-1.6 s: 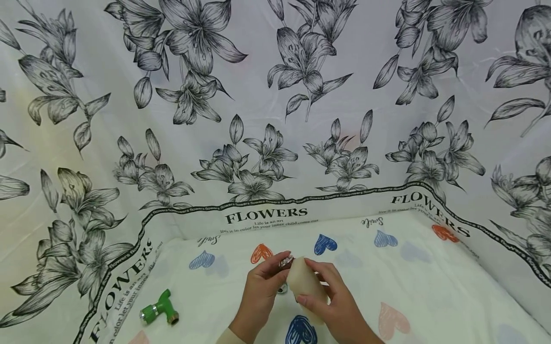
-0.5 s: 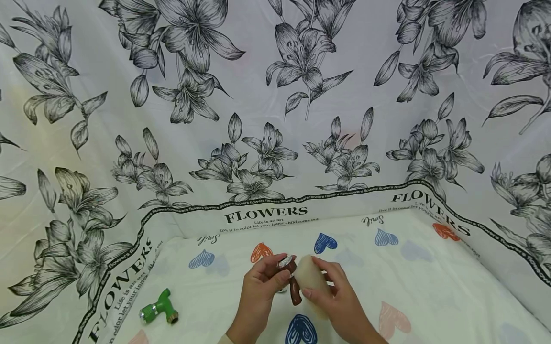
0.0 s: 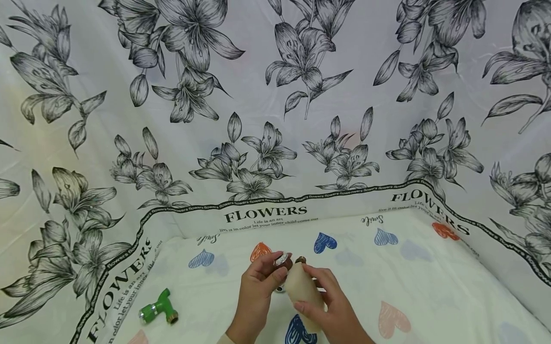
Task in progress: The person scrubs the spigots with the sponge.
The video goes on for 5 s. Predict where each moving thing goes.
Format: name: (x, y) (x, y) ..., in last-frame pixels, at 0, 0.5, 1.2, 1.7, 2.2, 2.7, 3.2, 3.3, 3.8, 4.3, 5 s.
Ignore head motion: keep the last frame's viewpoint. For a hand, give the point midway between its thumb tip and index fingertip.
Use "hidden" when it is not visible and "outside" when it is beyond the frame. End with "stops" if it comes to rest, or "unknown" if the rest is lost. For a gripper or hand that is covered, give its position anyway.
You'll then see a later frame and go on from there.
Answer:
beige sponge: (304, 290) (310, 282) (315, 278) (304, 289) (306, 284) (316, 275) (307, 285) (305, 288) (311, 286) (320, 280) (326, 276)
brown spigot: (288, 263) (290, 275) (294, 278) (289, 264) (287, 268) (293, 280) (288, 272) (287, 267) (289, 273) (297, 275) (301, 277)
left hand: (279, 261) (281, 266) (284, 268) (280, 263) (279, 264) (282, 268) (279, 267) (278, 265) (279, 267) (283, 272) (285, 275)
right hand: (292, 283) (298, 275) (305, 272) (293, 283) (294, 279) (305, 270) (295, 281) (294, 284) (301, 282) (311, 274) (315, 267)

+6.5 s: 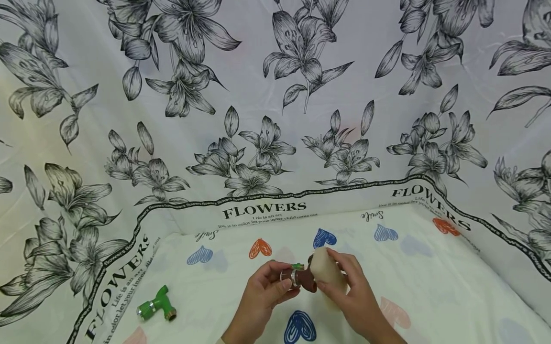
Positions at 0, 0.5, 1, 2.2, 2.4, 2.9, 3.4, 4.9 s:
beige sponge: (327, 273) (320, 276) (315, 284) (324, 274) (320, 277) (315, 276) (311, 275) (308, 282)
brown spigot: (303, 278) (300, 277) (295, 275) (300, 279) (300, 279) (297, 277) (296, 281) (291, 271)
left hand: (287, 276) (283, 274) (281, 272) (284, 276) (282, 275) (288, 280) (298, 290) (293, 288)
right hand: (317, 266) (311, 269) (308, 274) (313, 267) (310, 271) (306, 269) (301, 267) (297, 275)

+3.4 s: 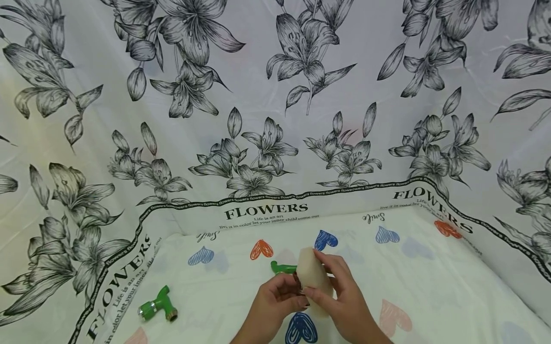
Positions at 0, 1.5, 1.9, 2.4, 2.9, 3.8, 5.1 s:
beige sponge: (313, 276) (310, 283) (318, 276) (323, 274) (305, 286) (321, 273) (313, 288)
brown spigot: (298, 282) (293, 271) (300, 284) (303, 284) (288, 259) (302, 281) (291, 269)
left hand: (300, 291) (295, 289) (296, 293) (298, 295) (290, 285) (299, 294) (289, 280)
right hand: (304, 268) (299, 275) (308, 267) (311, 266) (294, 279) (313, 265) (301, 272)

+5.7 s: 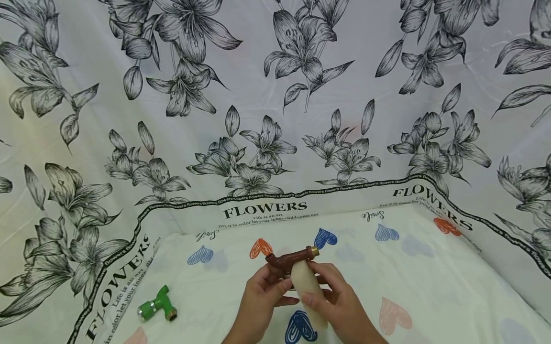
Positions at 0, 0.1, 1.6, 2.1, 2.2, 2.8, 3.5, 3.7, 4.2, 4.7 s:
beige sponge: (307, 288) (307, 288) (309, 289) (312, 282) (311, 284) (303, 291) (308, 284) (307, 284) (309, 275) (305, 275)
brown spigot: (288, 260) (288, 259) (294, 262) (294, 270) (291, 270) (284, 257) (286, 261) (284, 260) (280, 261) (279, 260)
left hand: (286, 273) (286, 272) (291, 272) (295, 279) (295, 278) (285, 270) (278, 266) (279, 262) (277, 264) (273, 262)
right hand: (296, 278) (296, 278) (298, 279) (303, 272) (301, 273) (294, 280) (298, 275) (296, 276) (300, 267) (298, 265)

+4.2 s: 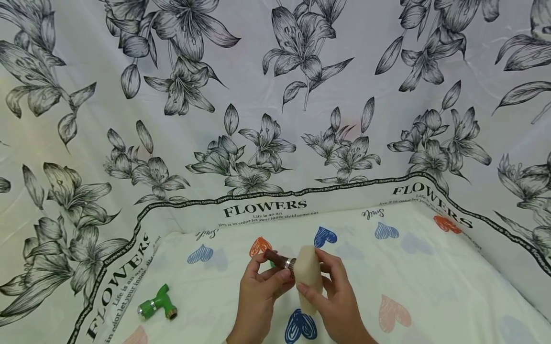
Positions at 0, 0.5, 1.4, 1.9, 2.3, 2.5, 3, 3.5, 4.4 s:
beige sponge: (308, 274) (304, 274) (304, 276) (291, 283) (299, 281) (312, 278) (338, 271) stops
brown spigot: (279, 260) (278, 258) (277, 260) (264, 254) (234, 256) (206, 262) (197, 283) (206, 288) (193, 286)
green spigot: (273, 265) (273, 265) (273, 265) (273, 265) (273, 265) (273, 265) (273, 265) (273, 265) (286, 269)
left hand: (276, 263) (272, 261) (271, 263) (261, 254) (232, 260) (204, 269) (193, 293) (200, 282) (278, 277)
right hand: (300, 266) (297, 264) (298, 265) (281, 275) (289, 273) (302, 269) (331, 260) stops

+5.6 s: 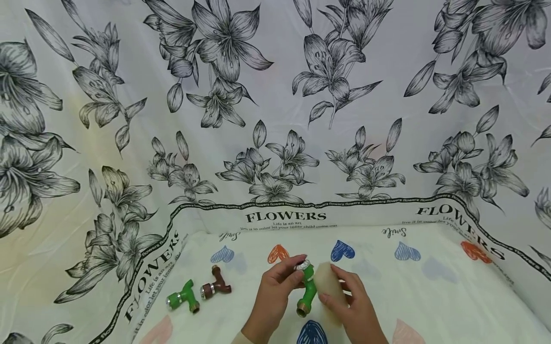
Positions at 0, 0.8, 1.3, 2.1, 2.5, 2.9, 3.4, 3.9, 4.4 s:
beige sponge: (330, 287) (311, 299) (323, 288) (312, 299) (325, 290) (306, 306) (316, 294) (332, 281) (321, 289)
green spigot: (307, 286) (299, 271) (300, 284) (297, 273) (300, 287) (296, 274) (296, 279) (305, 282) (302, 280)
left hand: (298, 264) (291, 262) (291, 263) (288, 263) (289, 267) (282, 264) (285, 268) (290, 273) (289, 273)
right hand: (318, 279) (299, 291) (311, 280) (301, 292) (313, 283) (296, 301) (306, 291) (320, 277) (312, 283)

